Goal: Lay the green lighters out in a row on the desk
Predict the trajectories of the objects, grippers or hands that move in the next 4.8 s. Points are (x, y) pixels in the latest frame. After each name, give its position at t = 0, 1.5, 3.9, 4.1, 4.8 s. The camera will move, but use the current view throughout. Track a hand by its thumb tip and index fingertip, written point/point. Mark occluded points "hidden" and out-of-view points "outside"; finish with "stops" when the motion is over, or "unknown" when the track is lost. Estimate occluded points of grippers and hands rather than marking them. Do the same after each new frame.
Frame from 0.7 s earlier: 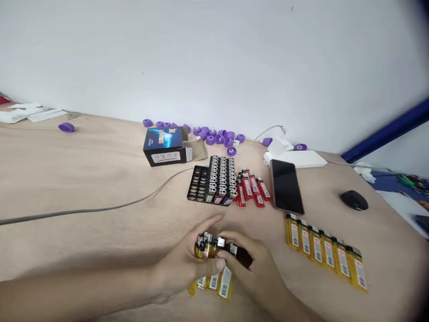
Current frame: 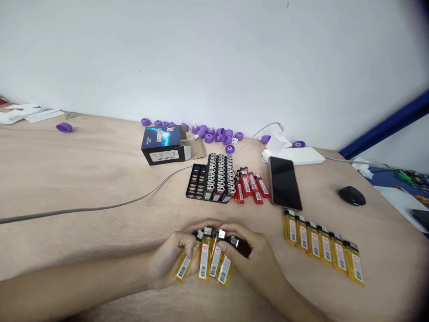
bunch of four yellow lighters: (206, 259) (395, 286) (373, 270) stops
left hand: (193, 259)/(223, 224) (278, 223)/(294, 207) (209, 202)/(210, 148) (208, 201)/(210, 147) (209, 199)/(213, 145)
right hand: (221, 240)/(215, 230) (373, 256)/(368, 255) unknown

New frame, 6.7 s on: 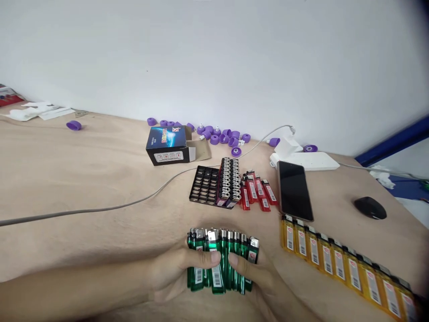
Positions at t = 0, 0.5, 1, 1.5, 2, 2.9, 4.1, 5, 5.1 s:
bunch of green lighters: (223, 260) (221, 255) (218, 256) (218, 257) (219, 257) (221, 254) (215, 240) (213, 243) (214, 245)
left hand: (226, 257)/(240, 251) (218, 250)/(226, 231) (228, 252)/(228, 237) (219, 257)/(227, 227) (233, 273)/(235, 237) (226, 250)/(222, 227) (204, 230)/(200, 202) (171, 247)/(194, 228) (181, 266)/(206, 252)
right hand: (228, 250)/(218, 221) (235, 239)/(223, 216) (221, 249)/(215, 215) (222, 246)/(215, 221) (219, 245)/(216, 229) (228, 241)/(225, 219) (225, 242)/(228, 223) (258, 241)/(243, 228) (255, 244)/(247, 226)

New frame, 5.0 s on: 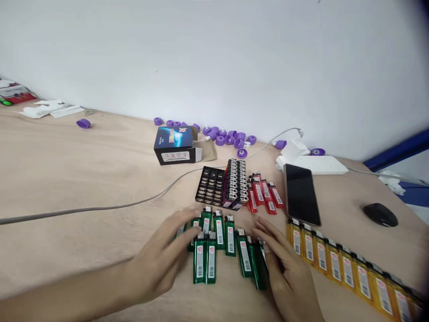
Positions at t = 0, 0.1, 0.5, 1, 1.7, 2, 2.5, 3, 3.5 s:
bunch of green lighters: (220, 244) (221, 245) (223, 249) (222, 247) (222, 248) (222, 248) (214, 237) (208, 228) (199, 222)
left hand: (179, 246)/(202, 228) (188, 265)/(213, 253) (190, 272)/(215, 265) (187, 268)/(214, 265) (188, 266)/(208, 260) (196, 279)/(213, 253) (193, 266)/(216, 235) (185, 242)/(205, 222) (177, 234)/(200, 221)
right hand: (265, 244)/(249, 230) (261, 247)/(253, 228) (261, 257)/(263, 259) (254, 263)/(255, 252) (261, 261)/(255, 259) (262, 256)/(259, 251) (225, 261)/(216, 228) (210, 256)/(208, 230) (204, 246)/(197, 229)

